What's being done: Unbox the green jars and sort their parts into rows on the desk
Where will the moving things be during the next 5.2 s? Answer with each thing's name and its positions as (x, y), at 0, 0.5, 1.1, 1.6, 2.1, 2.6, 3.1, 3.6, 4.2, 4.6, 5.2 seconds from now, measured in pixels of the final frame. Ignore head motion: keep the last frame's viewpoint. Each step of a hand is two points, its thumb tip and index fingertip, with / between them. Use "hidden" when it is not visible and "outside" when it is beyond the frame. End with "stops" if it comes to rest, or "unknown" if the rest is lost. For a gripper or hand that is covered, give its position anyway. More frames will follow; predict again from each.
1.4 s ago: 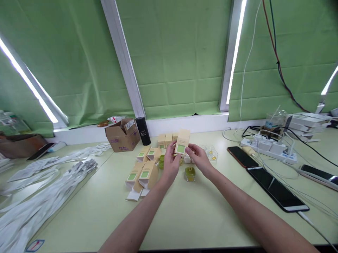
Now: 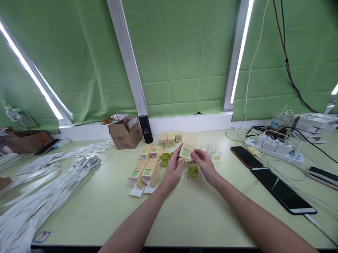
small beige carton with green label: (187, 149) (187, 152) (188, 152) (188, 151) (188, 151) (192, 152) (188, 150) (191, 161) (182, 149) (199, 131) (204, 138)
left hand: (185, 159)/(183, 144) (188, 160)/(181, 145) (187, 159)/(181, 146) (185, 159)/(180, 147) (185, 159)/(180, 147) (180, 153)/(179, 149) (185, 157)/(182, 154) (181, 159)/(183, 162) (179, 151)/(172, 146) (179, 152)/(177, 150) (180, 155)/(180, 153)
right hand: (191, 152)/(188, 152) (192, 150)/(191, 156) (191, 151)/(185, 155) (191, 151)/(184, 155) (191, 154)/(184, 154) (192, 152)/(191, 151) (190, 158)/(190, 154) (194, 156)/(198, 146) (191, 153)/(191, 153) (203, 132)/(206, 133) (208, 135)/(209, 135)

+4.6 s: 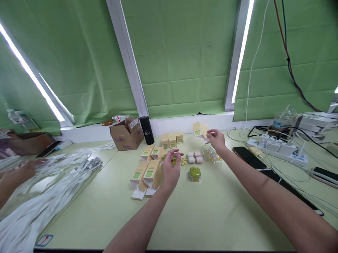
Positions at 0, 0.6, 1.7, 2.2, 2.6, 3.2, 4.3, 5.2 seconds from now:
small beige carton with green label: (201, 131) (205, 138) stops
green square jar lid: (195, 172) (195, 172) (195, 172) (195, 170) (192, 159) (194, 162) (192, 169) (176, 155)
clear square jar base: (195, 178) (195, 178) (195, 178) (196, 176) (195, 163) (200, 163) (197, 174) (195, 165)
pale pink inner cup: hidden hidden hidden hidden hidden hidden (196, 173) (180, 154)
left hand: (181, 154)/(179, 151) (182, 156)/(182, 154) (183, 162)/(184, 155) (196, 181)/(196, 166) (191, 160)/(190, 155) (185, 168)/(187, 154) (190, 160)/(188, 167) (174, 152)/(173, 156)
right hand: (205, 133)/(207, 133) (209, 135)/(210, 135) (216, 134)/(214, 132) (205, 167)/(203, 158) (201, 160)/(196, 164) (197, 170)/(201, 159) (198, 162)/(193, 170) (197, 173)/(199, 160)

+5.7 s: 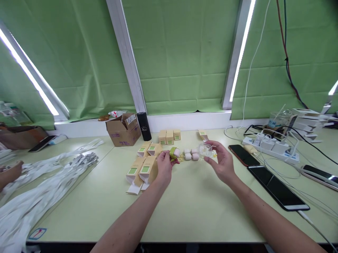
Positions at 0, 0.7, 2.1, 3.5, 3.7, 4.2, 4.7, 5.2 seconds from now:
green square jar lid: (174, 153) (175, 154) (186, 163) (194, 158) (193, 156) (191, 157) (191, 154) (189, 160)
clear square jar base: (205, 150) (217, 159) (219, 160) stops
pale pink inner cup: (177, 152) (179, 153) (189, 164) (192, 161) (191, 160) (191, 162) (192, 158) (193, 161)
left hand: (171, 150)/(170, 153) (173, 151)/(172, 154) (186, 156)/(183, 162) (196, 165)/(190, 156) (194, 163)/(189, 158) (195, 164)/(186, 161) (188, 160)/(188, 152) (190, 162)/(192, 156)
right hand: (204, 156)/(207, 144) (226, 160)/(221, 161) (191, 170)/(189, 158) (198, 158)/(197, 155) (197, 163)/(197, 152) (195, 164)/(194, 156) (194, 162)/(193, 153) (194, 165)/(189, 155)

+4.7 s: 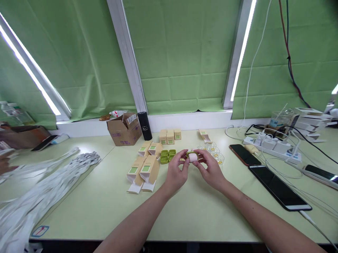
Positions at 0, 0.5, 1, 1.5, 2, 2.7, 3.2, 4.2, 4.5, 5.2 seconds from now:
green square jar lid: (192, 154) (189, 159) (189, 159) (186, 161) (187, 159) (190, 160) (189, 156) (184, 154) stops
pale pink inner cup: (193, 157) (194, 160) (193, 160) (192, 161) (192, 160) (195, 159) (206, 151) (200, 155) (203, 152) (197, 161)
small gold ring clip: hidden hidden hidden hidden hidden hidden (188, 157) (183, 154) stops
left hand: (188, 159)/(188, 151) (191, 161)/(192, 156) (189, 162)/(191, 156) (188, 162)/(191, 158) (186, 161)/(190, 157) (193, 165)/(192, 154) (189, 161)/(187, 150) (184, 158)/(182, 147) stops
right hand: (194, 161)/(193, 152) (194, 164)/(189, 154) (195, 164)/(189, 156) (195, 164)/(188, 155) (194, 163)/(187, 154) (197, 162)/(192, 154) (207, 152)/(204, 147) (197, 158)/(199, 146) (201, 155)/(205, 148) (206, 163)/(197, 163)

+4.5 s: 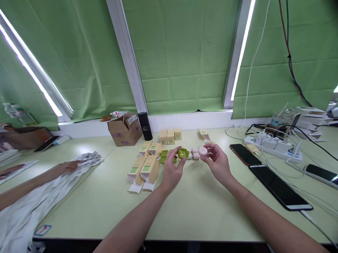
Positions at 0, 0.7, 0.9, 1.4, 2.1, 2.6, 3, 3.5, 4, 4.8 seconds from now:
green square jar lid: (183, 153) (182, 153) (182, 153) (183, 154) (186, 154) (192, 161) (196, 160) stops
pale pink inner cup: (203, 152) (198, 160) (197, 162) (198, 162) (199, 163) (199, 163) hidden hidden hidden hidden
small gold ring clip: (182, 154) (182, 154) (182, 154) (183, 155) (187, 158) (190, 161) (191, 159) (190, 160) (191, 161) hidden
left hand: (184, 158)/(181, 147) (184, 157)/(180, 147) (183, 157)/(180, 147) (184, 158)/(182, 148) (187, 158)/(184, 152) (188, 162)/(191, 173) (191, 160)/(189, 155) (190, 162)/(191, 160) (190, 162)/(191, 165) (191, 163)/(191, 164)
right hand: (201, 155)/(205, 148) (206, 163)/(198, 163) (204, 164)/(199, 165) (205, 165)/(196, 158) (193, 170)/(193, 154) (192, 170)/(193, 156) (194, 167)/(195, 155) (195, 166)/(193, 154) stops

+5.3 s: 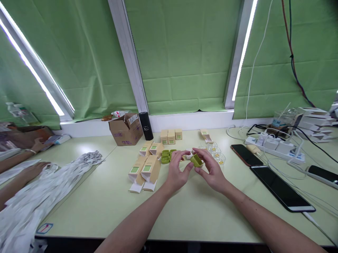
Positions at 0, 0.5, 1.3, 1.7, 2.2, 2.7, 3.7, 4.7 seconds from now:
green square jar lid: (196, 161) (195, 159) (194, 164) (194, 164) (194, 162) (191, 160) (173, 148) (171, 145)
small gold ring clip: hidden (195, 160) hidden hidden (195, 162) (195, 159) hidden (183, 165)
left hand: (192, 162)/(191, 154) (193, 164)/(193, 152) (194, 168)/(193, 160) (194, 168)/(194, 160) (194, 166)/(193, 159) (190, 163)/(190, 156) (172, 148)/(173, 153) (169, 146)/(170, 151)
right hand: (196, 167)/(194, 150) (197, 165)/(200, 150) (200, 162)/(194, 162) (200, 162)/(196, 164) (201, 161)/(197, 164) (202, 163)/(197, 164) (190, 163)/(187, 168) (186, 182)/(186, 186)

